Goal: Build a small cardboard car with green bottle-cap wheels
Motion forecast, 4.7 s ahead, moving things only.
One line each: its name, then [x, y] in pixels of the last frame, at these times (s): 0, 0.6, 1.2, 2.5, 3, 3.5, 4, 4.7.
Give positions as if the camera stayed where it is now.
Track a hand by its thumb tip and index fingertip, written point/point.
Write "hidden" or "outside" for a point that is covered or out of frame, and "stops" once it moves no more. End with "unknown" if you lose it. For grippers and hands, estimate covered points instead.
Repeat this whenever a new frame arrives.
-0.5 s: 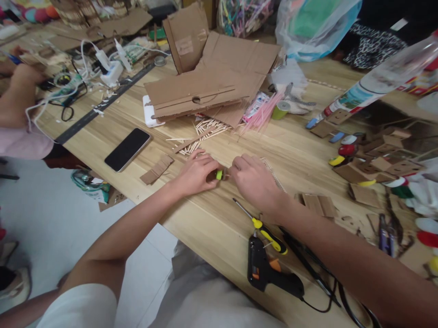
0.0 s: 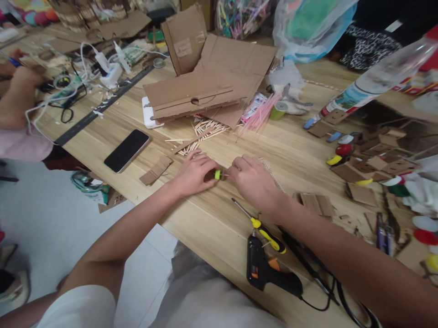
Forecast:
cardboard axle assembly with green wheels: [224, 175] [238, 176] [237, 175] [237, 175] [236, 174] [238, 166] [237, 175] [233, 175]
left hand: [213, 177]/[218, 173] [232, 174]/[232, 176] [230, 170]/[230, 177] [229, 170]/[230, 178] [229, 172]/[230, 175] [232, 164]/[234, 169] [231, 173]/[233, 178] [222, 182]/[225, 164]
right hand: [229, 173]/[226, 176] [252, 181]/[246, 175] [240, 179]/[235, 176] [239, 178]/[235, 177] [238, 180]/[234, 170] [252, 190]/[247, 174] [262, 198]/[253, 186] [247, 187]/[240, 175]

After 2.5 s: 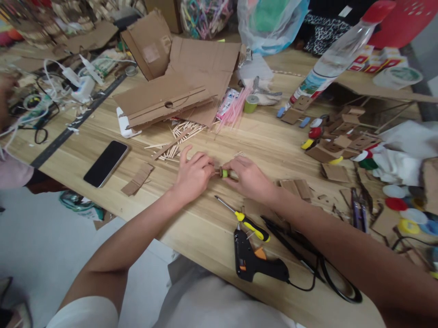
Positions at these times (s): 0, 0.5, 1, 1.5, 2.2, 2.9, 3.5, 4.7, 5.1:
cardboard axle assembly with green wheels: [219, 172] [219, 171] [219, 164] [219, 172] [215, 173] [217, 173] [218, 177] [212, 182] [217, 182]
left hand: [210, 168]/[213, 176] [211, 170]/[213, 173] [213, 162]/[216, 166] [213, 171]/[216, 176] [206, 181]/[206, 163] [210, 179]/[212, 161] [217, 186]/[209, 159] [221, 187]/[219, 161] [216, 194]/[207, 176]
right hand: [222, 175]/[218, 174] [222, 177]/[216, 168] [234, 184]/[227, 170] [243, 191]/[234, 181] [230, 182]/[222, 171] [231, 183]/[223, 172] [236, 182]/[228, 170] [225, 176]/[224, 182] [229, 175]/[227, 183]

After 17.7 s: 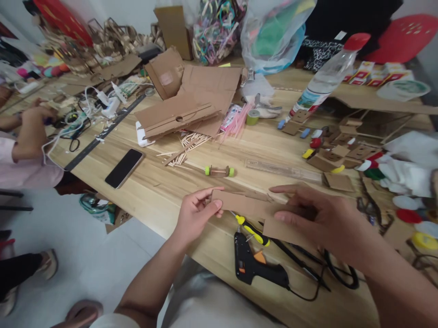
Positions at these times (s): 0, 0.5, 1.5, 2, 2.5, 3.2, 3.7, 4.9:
short creased cardboard strip: [231, 194] [231, 192] [231, 187] [272, 207] [273, 208] [275, 209] [274, 208] [286, 207]
long notched cardboard piece: [267, 216] [269, 213] [342, 184] [316, 198] [310, 196] [305, 195] [307, 192] [318, 194]
left hand: [228, 200]/[226, 190] [225, 199]/[223, 188] [229, 199]/[217, 193] [265, 210]/[241, 199] [279, 217]/[247, 217] [279, 222]/[256, 218] [276, 216]/[265, 227] [286, 219]/[263, 225]
right hand: [277, 207]/[266, 194] [279, 205]/[265, 199] [305, 196]/[312, 205] [270, 210]/[274, 211] [286, 207]/[276, 220] [286, 203]/[278, 208] [282, 201]/[285, 205] [294, 201]/[289, 204]

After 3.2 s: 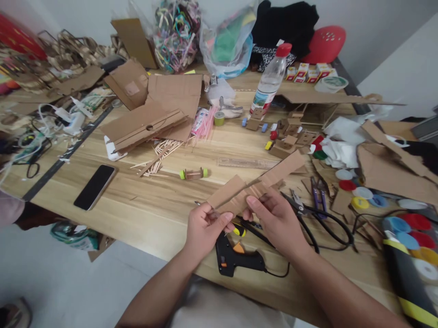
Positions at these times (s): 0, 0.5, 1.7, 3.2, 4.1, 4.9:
short creased cardboard strip: [240, 201] [239, 201] [249, 197] [248, 199] [244, 199] [235, 206]
long notched cardboard piece: [261, 184] [263, 181] [270, 181] [275, 187] [270, 189] [268, 202]
left hand: [243, 213]/[228, 213] [236, 208]/[236, 219] [246, 208]/[234, 217] [243, 210]/[238, 215] [236, 202]/[232, 221] [228, 208]/[220, 224]
right hand: [244, 194]/[244, 199] [243, 193]/[249, 196] [252, 190]/[252, 194] [258, 197]/[259, 202] [254, 202]/[259, 207] [249, 206]/[237, 213]

